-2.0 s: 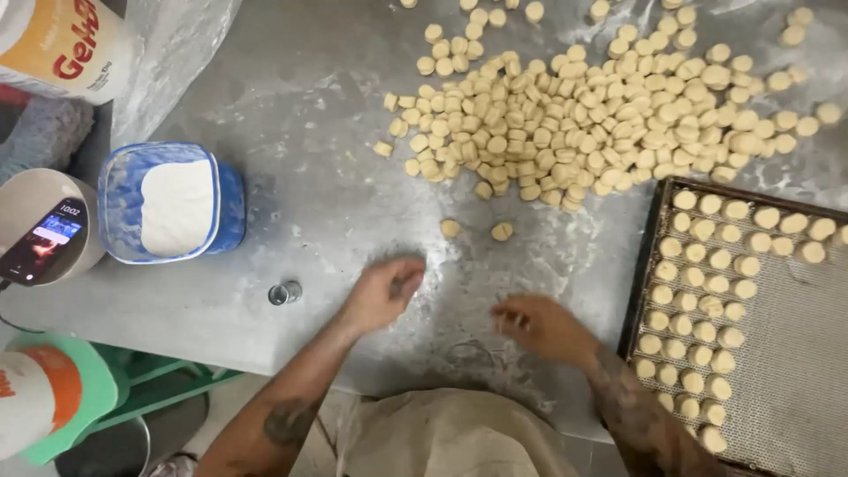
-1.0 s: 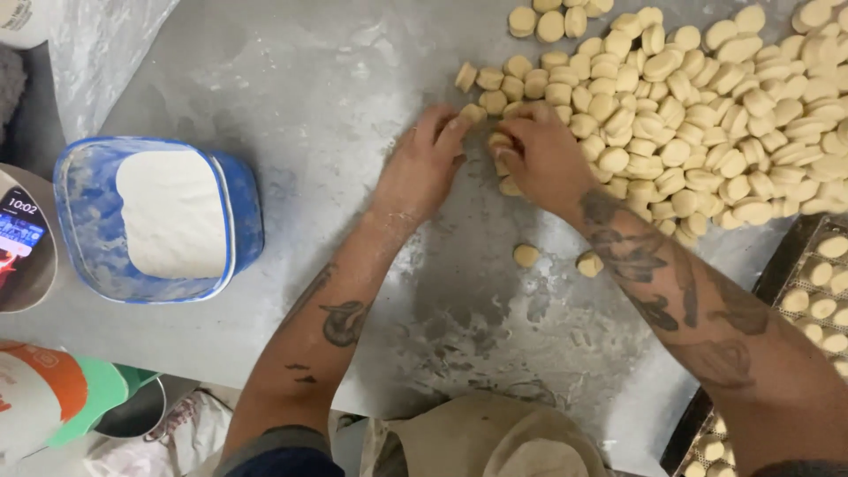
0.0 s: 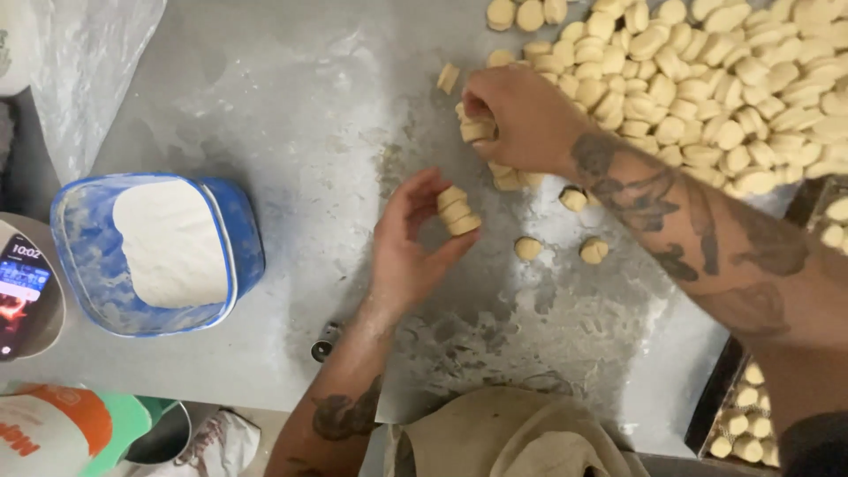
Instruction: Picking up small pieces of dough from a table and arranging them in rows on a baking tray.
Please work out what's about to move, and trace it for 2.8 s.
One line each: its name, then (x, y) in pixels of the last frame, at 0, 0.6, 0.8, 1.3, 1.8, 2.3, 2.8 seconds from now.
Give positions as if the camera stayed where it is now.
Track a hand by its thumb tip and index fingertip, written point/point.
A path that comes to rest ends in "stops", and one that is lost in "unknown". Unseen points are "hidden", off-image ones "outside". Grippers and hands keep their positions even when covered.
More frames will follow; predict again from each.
stack of round dough pieces: (457, 211) (676, 440) (842, 461) outside outside outside outside
stack of round dough pieces: (474, 126) outside outside outside outside outside outside
left hand: (474, 233)/(437, 174) (648, 427)/(648, 392) (795, 448)/(785, 407) outside outside outside outside
right hand: (484, 137)/(486, 118) outside/(744, 445) outside outside outside outside outside

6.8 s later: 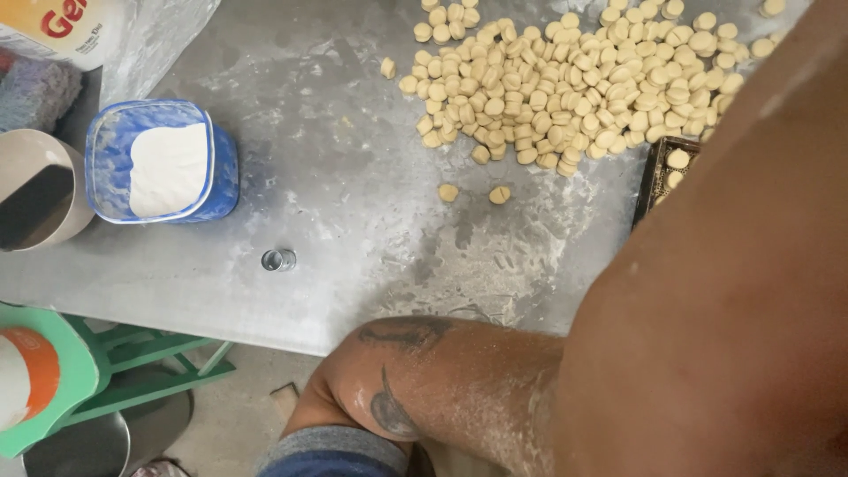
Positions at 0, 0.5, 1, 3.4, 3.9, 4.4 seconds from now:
left hand: (731, 394)/(670, 245) (728, 387)/(666, 239) (668, 303)/(605, 137) unknown

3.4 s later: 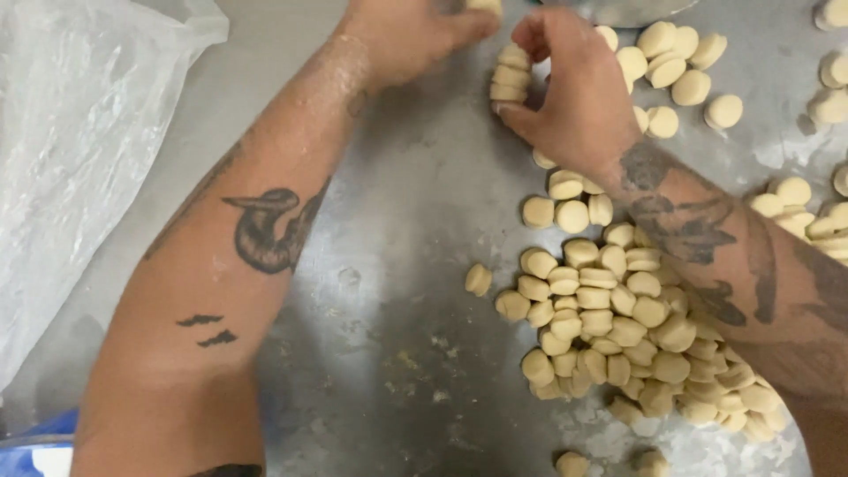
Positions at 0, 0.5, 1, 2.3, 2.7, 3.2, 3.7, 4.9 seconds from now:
stack of round dough pieces: hidden (494, 28) (530, 137) outside outside outside outside hidden
stack of round dough pieces: (511, 76) (764, 108) outside outside outside outside outside hidden
right hand: (510, 105)/(525, 47) (795, 93)/(756, 107) outside outside outside outside outside (762, 425)/(766, 419)

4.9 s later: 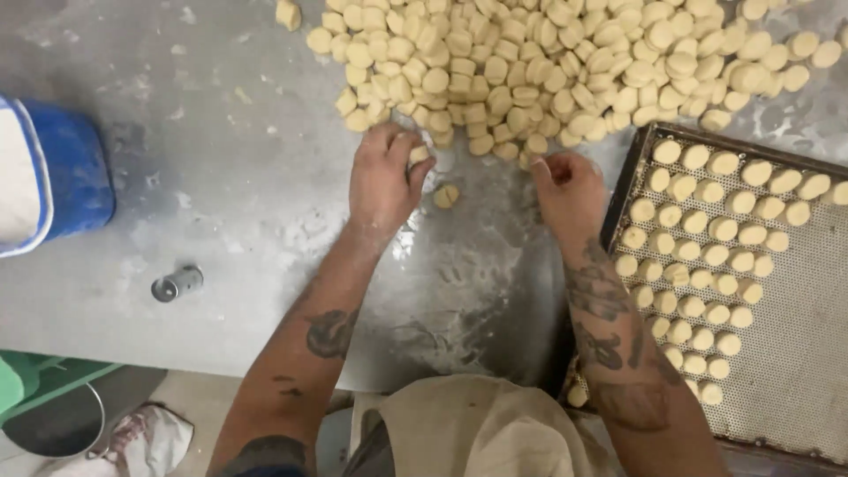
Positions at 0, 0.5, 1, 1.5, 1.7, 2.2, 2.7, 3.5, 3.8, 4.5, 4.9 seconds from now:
stack of round dough pieces: (419, 155) (416, 162) (414, 169) (405, 168) (429, 143) (453, 162) (507, 145) (540, 128) (533, 150) (713, 403) (703, 421)
stack of round dough pieces: hidden (563, 163) (515, 169) (552, 173) (600, 120) (607, 138) (588, 157) (573, 272) (606, 370) (773, 443) (729, 424)
left hand: (432, 163)/(419, 140) (459, 139)/(449, 115) (425, 177)/(424, 143) (418, 168)/(411, 150) (438, 155)/(432, 123) (460, 184)/(471, 123) (504, 169)/(524, 132) (492, 129)/(527, 132) (514, 153)/(527, 136) (725, 419)/(725, 390) (712, 431)/(712, 419)
right hand: (537, 162)/(547, 165) (558, 162)/(565, 153) (507, 183)/(526, 168) (538, 181)/(561, 149) (604, 125)/(613, 103) (598, 140)/(619, 116) (582, 164)/(592, 140) (559, 292)/(583, 265) (589, 390)/(616, 363) (749, 449)/(764, 418) (713, 427)/(723, 411)

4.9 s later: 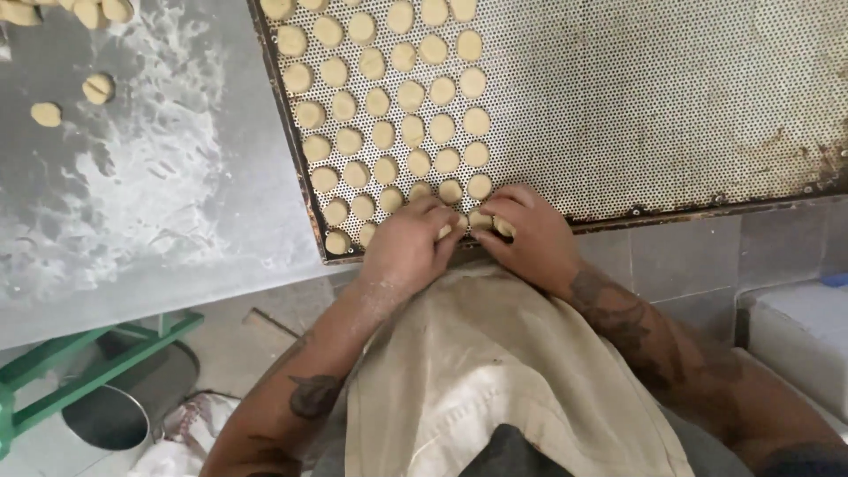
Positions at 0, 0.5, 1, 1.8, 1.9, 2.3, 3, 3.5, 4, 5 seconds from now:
stack of round dough pieces: (447, 228) (412, 198) outside outside outside outside outside hidden hidden hidden
stack of round dough pieces: (494, 223) (536, 201) outside outside outside outside outside outside hidden hidden
left hand: (459, 234)/(458, 222) (423, 214)/(441, 177) outside outside outside outside (505, 9)/outside outside outside outside
right hand: (480, 232)/(483, 210) (514, 210)/(514, 164) outside outside outside outside outside outside outside outside

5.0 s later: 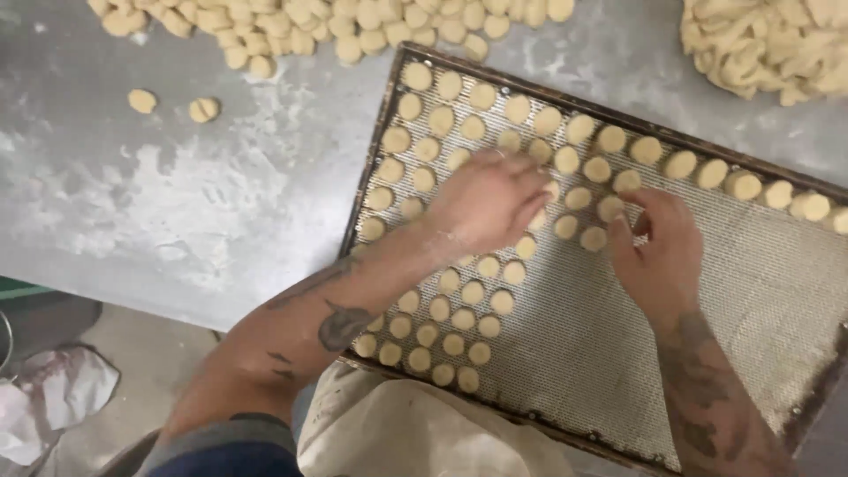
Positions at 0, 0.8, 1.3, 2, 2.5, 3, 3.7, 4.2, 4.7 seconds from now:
stack of round dough pieces: hidden outside outside outside outside (194, 111) (503, 312) (565, 268) (537, 298)
stack of round dough pieces: hidden hidden outside outside outside (486, 105) (620, 313) (600, 286) (608, 324)
left hand: (552, 193)/(555, 191) outside (341, 35)/(350, 27) (321, 11)/outside outside (187, 127)/(194, 85) (523, 328)/(536, 292) (554, 279)/(562, 274) (556, 324)/(562, 286)
right hand: (616, 217)/(624, 197) (403, 61)/(408, 59) (425, 10)/outside outside outside unknown

